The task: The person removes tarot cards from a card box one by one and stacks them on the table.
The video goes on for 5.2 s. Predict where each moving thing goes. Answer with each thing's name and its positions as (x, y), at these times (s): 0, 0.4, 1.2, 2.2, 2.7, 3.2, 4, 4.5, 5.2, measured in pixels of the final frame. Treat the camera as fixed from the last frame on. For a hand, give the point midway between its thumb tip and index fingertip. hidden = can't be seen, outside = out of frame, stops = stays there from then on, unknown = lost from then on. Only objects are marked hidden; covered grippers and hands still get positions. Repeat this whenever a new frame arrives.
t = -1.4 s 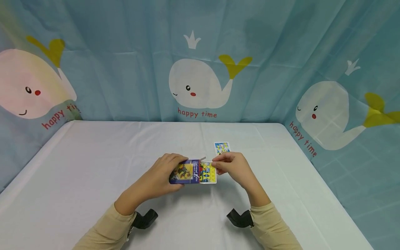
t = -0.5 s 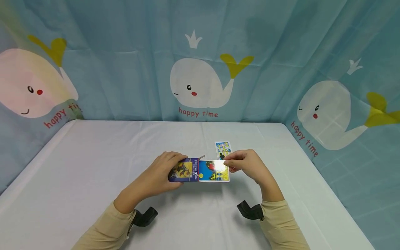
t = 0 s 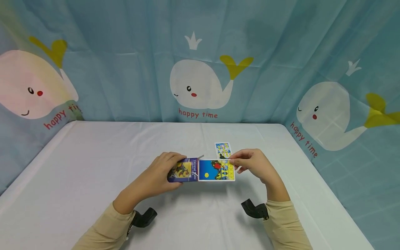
tarot card with blue sky and red figure: (217, 170) (220, 167) (223, 156) (226, 148) (225, 151) stops
right hand: (227, 161) (231, 159) (237, 155) (234, 155) (231, 158) (231, 160) stops

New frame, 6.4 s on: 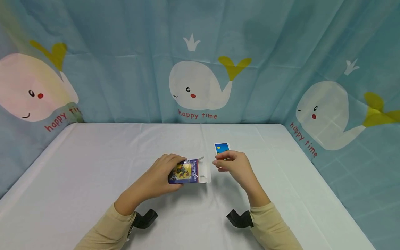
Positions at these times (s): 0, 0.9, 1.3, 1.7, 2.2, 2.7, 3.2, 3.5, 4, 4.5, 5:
yellow tarot card with gray figure: hidden hidden hidden (203, 176) (205, 173) (207, 175) (211, 173) (213, 173) (217, 172) (222, 167) (223, 161)
right hand: (210, 161) (199, 169) (198, 171) (198, 172) (203, 168) (205, 167) (215, 164) (220, 165) (225, 162) (232, 157) (235, 155)

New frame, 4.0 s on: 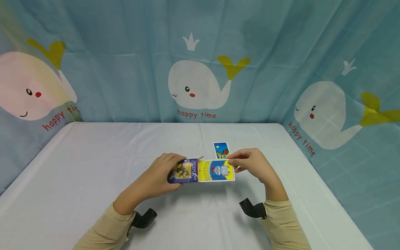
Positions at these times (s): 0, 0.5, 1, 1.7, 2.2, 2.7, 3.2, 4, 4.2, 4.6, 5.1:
yellow tarot card with gray figure: (216, 171) (221, 166) (221, 160) (224, 150) stops
right hand: (224, 161) (231, 156) (234, 154) (235, 154) (231, 156) (229, 158) stops

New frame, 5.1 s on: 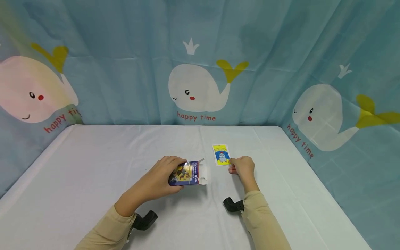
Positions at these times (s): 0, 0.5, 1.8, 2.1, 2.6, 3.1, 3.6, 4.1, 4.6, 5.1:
right hand: (228, 163) (223, 157) (199, 166) (196, 167) (195, 169) (196, 169) (198, 166) (199, 166) (201, 164) (208, 164)

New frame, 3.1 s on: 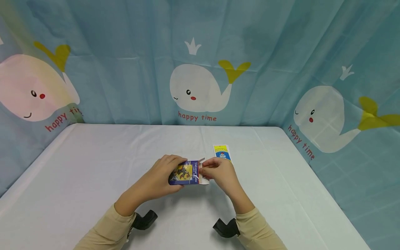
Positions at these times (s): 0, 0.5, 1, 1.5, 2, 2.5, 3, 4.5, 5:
white tarot card with yellow arc: (201, 174) (203, 172) (203, 173) (203, 173) (207, 173) (210, 172) (216, 169) (222, 153) (222, 153)
right hand: (196, 169) (199, 167) (200, 166) (202, 164) (209, 164) (217, 163) (226, 161) (234, 154) (231, 158)

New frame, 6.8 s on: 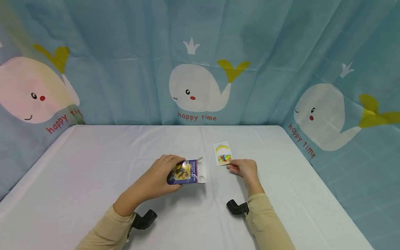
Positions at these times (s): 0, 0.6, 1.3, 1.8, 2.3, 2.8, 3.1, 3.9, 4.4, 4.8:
right hand: (229, 162) (228, 163) (228, 163) (221, 157) (202, 164) (197, 169) (196, 171) (204, 165) (214, 162) (220, 162)

